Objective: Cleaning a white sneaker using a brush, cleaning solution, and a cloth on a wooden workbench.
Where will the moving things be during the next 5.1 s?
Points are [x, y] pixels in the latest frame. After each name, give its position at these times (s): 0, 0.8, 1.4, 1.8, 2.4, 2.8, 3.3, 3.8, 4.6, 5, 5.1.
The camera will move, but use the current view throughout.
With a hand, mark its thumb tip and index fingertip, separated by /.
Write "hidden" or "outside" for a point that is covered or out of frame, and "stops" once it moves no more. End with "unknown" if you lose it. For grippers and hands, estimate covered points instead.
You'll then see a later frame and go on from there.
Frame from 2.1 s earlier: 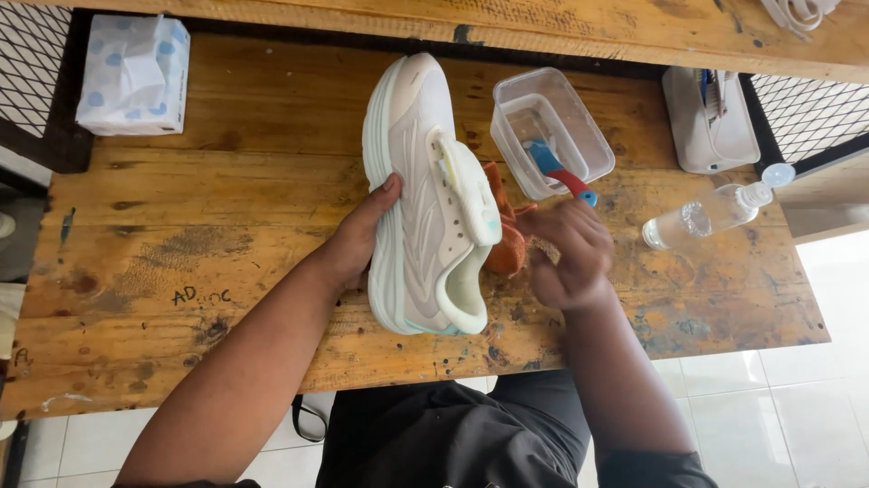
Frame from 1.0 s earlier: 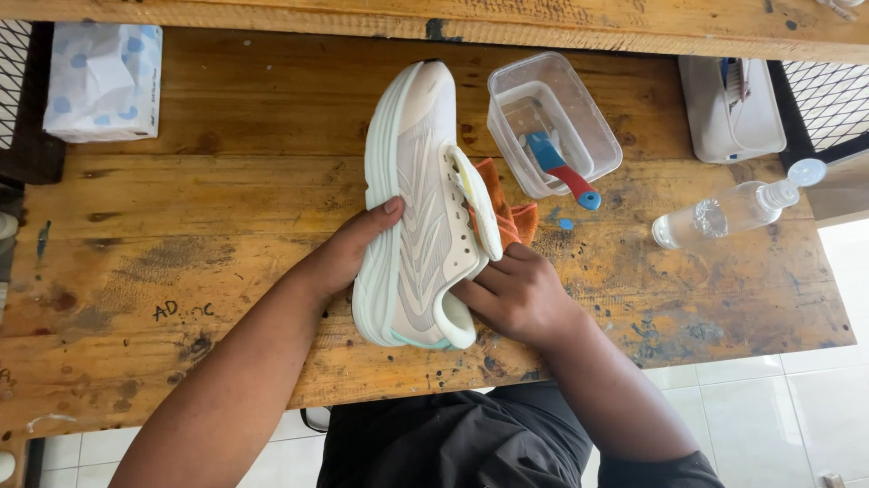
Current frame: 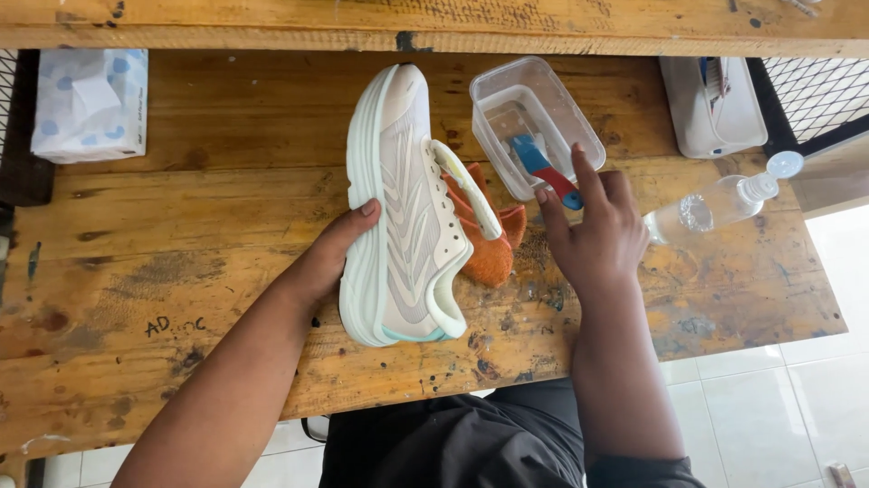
white sneaker with mint sole: [403, 210] [393, 202] [394, 203] [393, 202] [391, 203] [386, 197] [408, 202] [409, 202] [411, 202] [400, 200] [392, 197]
blue and red brush: [545, 171] [565, 162] [578, 156] [576, 157] [578, 160] [529, 267] [476, 282] [492, 268] [512, 239] [490, 270] [511, 233]
left hand: [377, 200]/[413, 207] [363, 195]/[405, 193] [361, 196]/[401, 192] [362, 195]/[401, 191] [359, 194]/[398, 192] [356, 189]/[394, 184] [382, 205]/[411, 194] [389, 206]/[417, 190] [389, 209]/[416, 195] [377, 210]/[405, 189] [370, 211]/[399, 188]
right hand: [543, 188]/[577, 151] [586, 181]/[580, 161] [599, 178]/[599, 161] [593, 179]/[591, 161] [612, 181]/[604, 166] [564, 268]/[556, 259] [482, 286]/[483, 266] [497, 271]/[498, 268] [525, 240]/[516, 236] [519, 241]/[509, 238] [537, 232]/[524, 227]

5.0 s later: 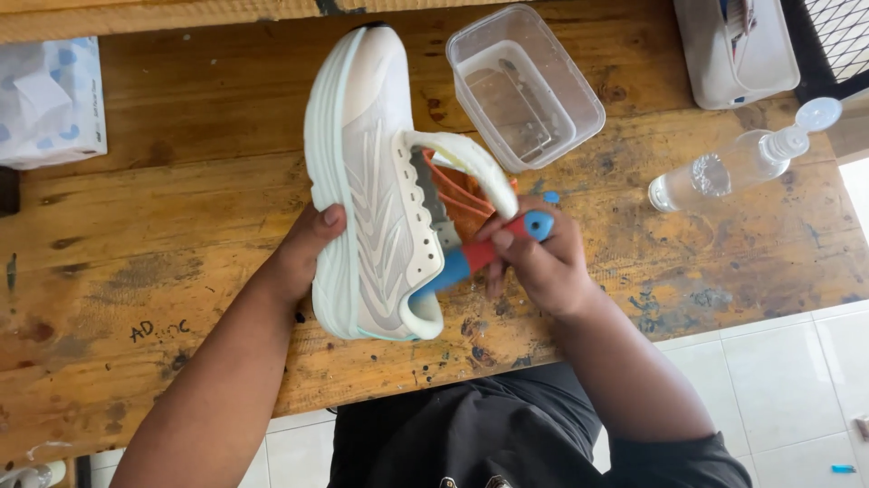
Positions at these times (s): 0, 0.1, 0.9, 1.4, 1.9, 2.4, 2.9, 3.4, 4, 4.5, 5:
white sneaker with mint sole: [371, 187] [363, 184] [362, 185] [363, 184] [358, 185] [352, 180] [355, 181] [355, 181] [354, 181] [364, 181] [375, 188]
blue and red brush: [477, 256] [497, 214] [493, 217] [485, 229] [469, 279] [481, 267] [492, 258] [481, 261] [489, 254] [486, 259] [473, 274]
left hand: [342, 203]/[379, 173] [336, 203]/[374, 172] [333, 208]/[368, 173] [334, 206]/[369, 173] [321, 212]/[365, 177] [303, 199]/[361, 172] [312, 207]/[369, 183] [314, 207]/[369, 182] [319, 212]/[370, 184] [324, 207]/[374, 177] [340, 205]/[384, 175]
right hand: [505, 225]/[495, 220] [524, 214]/[510, 208] [517, 222]/[501, 217] [512, 228]/[495, 221] [490, 255]/[473, 252] [501, 261]/[479, 257] [507, 261]/[488, 257] [502, 261]/[486, 255] [502, 261]/[486, 254] [510, 250]/[489, 247] [494, 251]/[480, 253]

